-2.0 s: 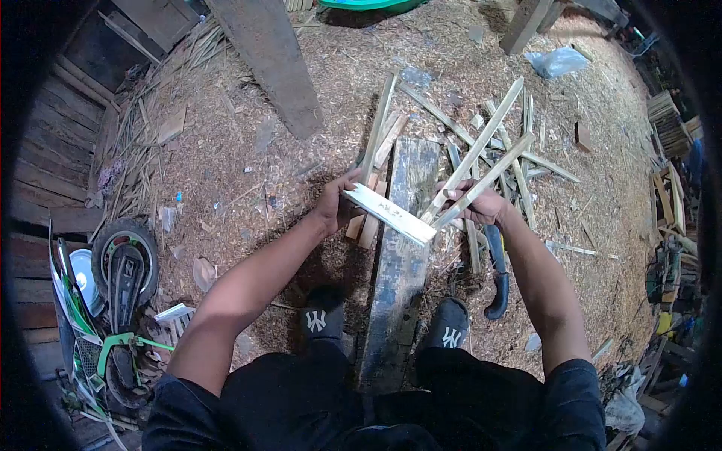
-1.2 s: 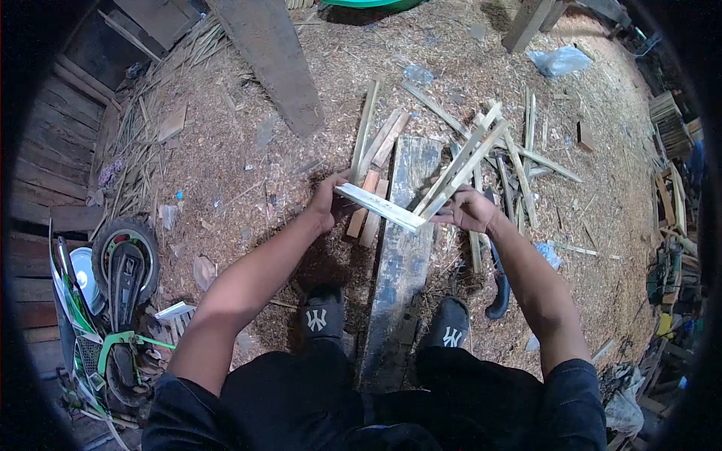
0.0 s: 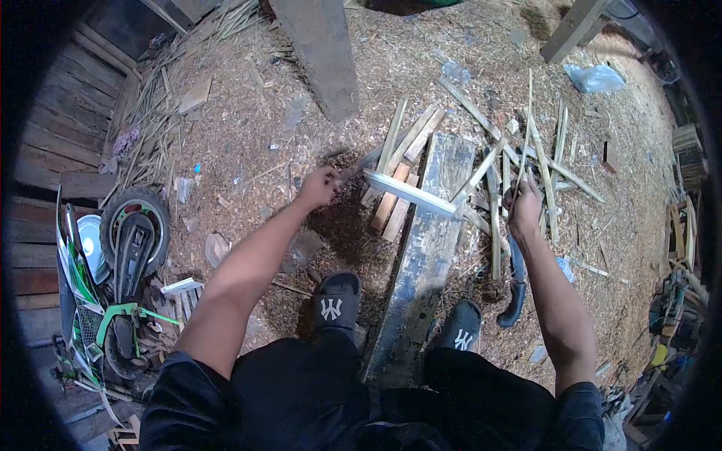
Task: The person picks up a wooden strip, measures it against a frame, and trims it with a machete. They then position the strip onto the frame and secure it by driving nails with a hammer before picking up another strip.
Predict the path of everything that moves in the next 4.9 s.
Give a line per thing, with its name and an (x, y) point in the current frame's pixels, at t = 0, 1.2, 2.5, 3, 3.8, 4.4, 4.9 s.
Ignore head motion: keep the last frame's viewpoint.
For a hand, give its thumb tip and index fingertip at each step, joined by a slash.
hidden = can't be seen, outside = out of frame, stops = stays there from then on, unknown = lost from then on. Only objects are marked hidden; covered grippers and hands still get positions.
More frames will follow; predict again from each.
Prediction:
pale wooden strip: (525, 152) (454, 137) stops
dark gray wooden strip: (351, 173) (428, 127) stops
left hand: (339, 184)/(336, 179) (427, 150)/(425, 139) (438, 162)/(432, 139) stops
right hand: (523, 176)/(514, 172) (442, 196)/(445, 187) (442, 201)/(442, 191) (443, 201)/(443, 192) (444, 199)/(442, 192) (443, 207)/(441, 202) (444, 208)/(442, 204)

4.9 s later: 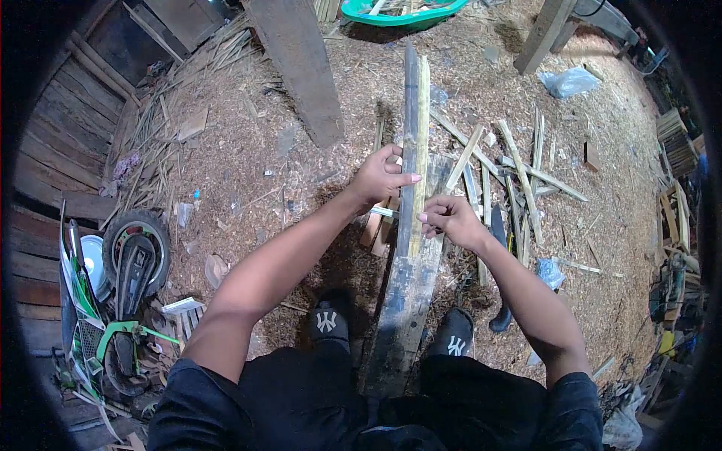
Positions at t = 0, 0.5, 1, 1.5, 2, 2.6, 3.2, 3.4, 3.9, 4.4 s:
wooden frame with white board and legs: (386, 211) (386, 211) (386, 211) (407, 164) (415, 152) stops
pale wooden strip: (422, 152) (453, 160) (458, 160) (475, 122) (474, 137) (421, 166) (392, 210) (392, 210) (376, 215) (384, 229)
dark gray wooden strip: (410, 147) (368, 154) (349, 177) (365, 132) (351, 159) (346, 167) stops
left hand: (418, 175)/(408, 159) (366, 171)/(367, 160) (353, 186)/(348, 174) (372, 144)/(368, 138) (350, 161)/(352, 160) (326, 177)/(324, 171) (315, 190)/(313, 181) (341, 180)/(339, 167) (378, 217)/(372, 212) (369, 234)/(363, 232)
right hand: (421, 217)/(421, 214) (449, 200)/(448, 199) (439, 194)/(439, 199) (456, 147)/(456, 150) (472, 170)/(464, 171) (463, 217)/(459, 212) (455, 240)/(450, 233) (449, 235)/(443, 228) (430, 222)/(425, 218) (508, 229)/(506, 229)

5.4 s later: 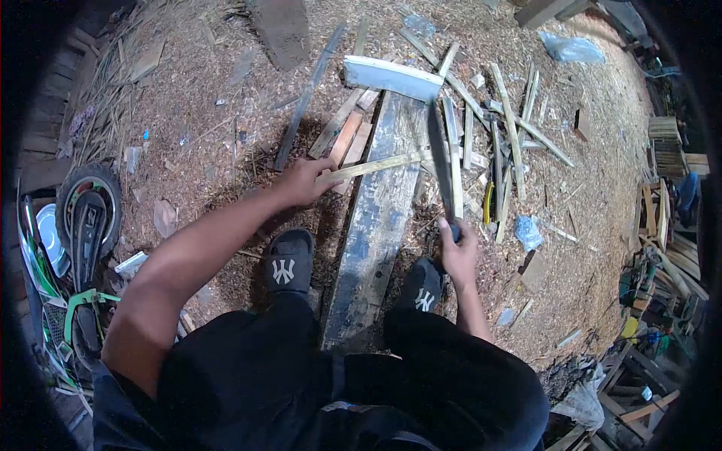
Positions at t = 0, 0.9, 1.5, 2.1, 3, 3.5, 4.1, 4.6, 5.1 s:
pale wooden strip: (347, 173) (352, 185) (350, 186) (350, 185) (345, 192) (352, 197) stops
machete with black handle: (442, 175) (404, 160) (401, 162) (399, 162) (419, 134) (400, 160) stops
left hand: (339, 181)/(336, 172) (339, 193)/(323, 205) (337, 193)/(319, 209) (338, 191)/(316, 210) (339, 196)/(319, 214) (340, 203)/(319, 219) stops
right hand: (441, 221)/(444, 226) (418, 201)/(422, 210) (415, 200)/(423, 209) (414, 200)/(422, 207) (430, 200)/(434, 207) (424, 204)/(426, 213) (425, 198)/(425, 206) (421, 204)/(424, 211) (422, 201)/(428, 212)

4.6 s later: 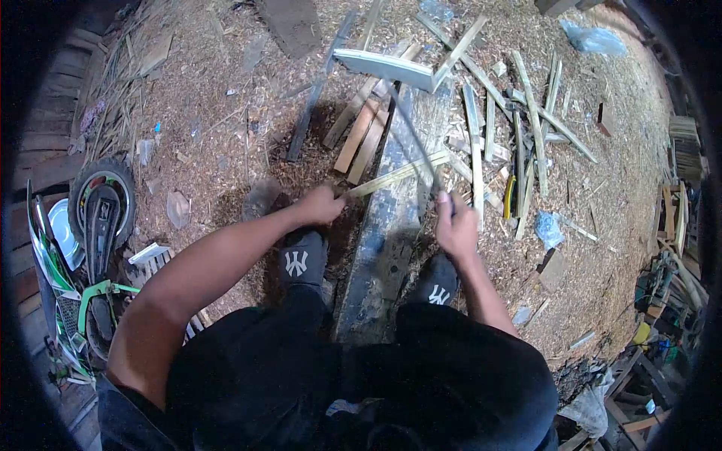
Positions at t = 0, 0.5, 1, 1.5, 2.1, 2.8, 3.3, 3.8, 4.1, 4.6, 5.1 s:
pale wooden strip: (365, 188) (365, 189) (375, 196) (372, 202) (371, 201) (373, 202) stops
machete with black handle: (419, 144) (419, 148) (414, 158) (413, 166) (410, 165) (411, 164) (401, 166) (398, 171) (402, 172) (400, 170) (417, 166)
left hand: (355, 196)/(332, 214) (355, 194)/(330, 211) (362, 206)/(346, 228) (361, 210)/(341, 231) (360, 208)/(338, 228) (362, 209)/(340, 230) stops
right hand: (439, 198)/(442, 205) (441, 195)/(446, 206) (439, 203)/(449, 212) (439, 213)/(448, 219) (437, 207)/(448, 213) (434, 207)/(450, 217) (429, 211)/(442, 216) (432, 212)/(448, 219) (431, 214)/(445, 217) (435, 217)/(449, 217) (443, 207)/(454, 214)

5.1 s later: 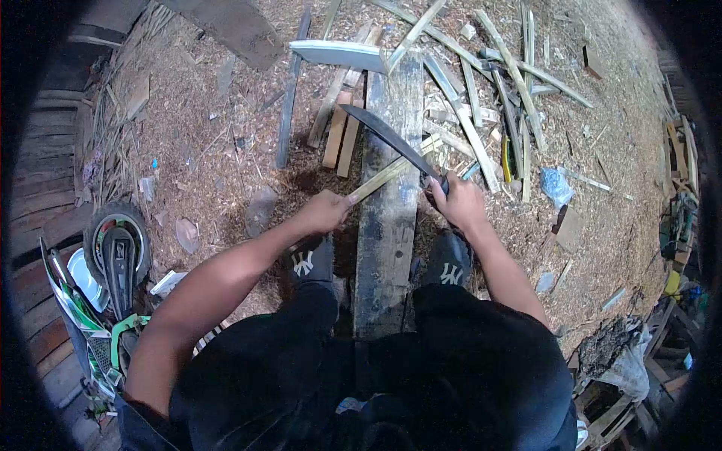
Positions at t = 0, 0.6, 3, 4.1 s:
machete with black handle: (400, 145) (415, 131) (416, 146) (419, 143)
right hand: (436, 181)/(450, 187) (442, 169)/(440, 199) (441, 186)/(444, 205) (446, 184)/(445, 216)

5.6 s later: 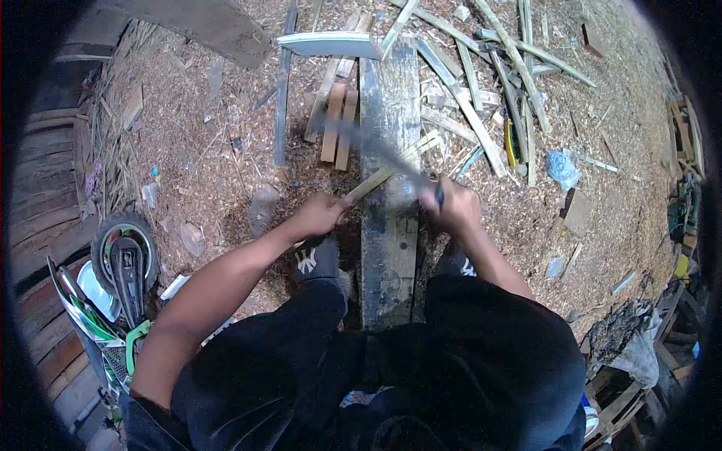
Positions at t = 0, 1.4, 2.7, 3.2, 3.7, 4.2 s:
pale wooden strip: (364, 187) (372, 184) (371, 183) (357, 169) stops
machete with black handle: (385, 152) (380, 151) (368, 139) (434, 117) (412, 132) (410, 123)
left hand: (351, 199)/(334, 222) (361, 192)/(340, 214) (359, 193)/(340, 221) (340, 178)/(330, 202) (345, 187)/(332, 197) (335, 182)/(334, 187)
right hand: (419, 191)/(441, 193) (425, 189)/(448, 194) (428, 184)/(445, 188) (450, 174)/(451, 202) (435, 177)/(441, 200) (434, 173)/(440, 198)

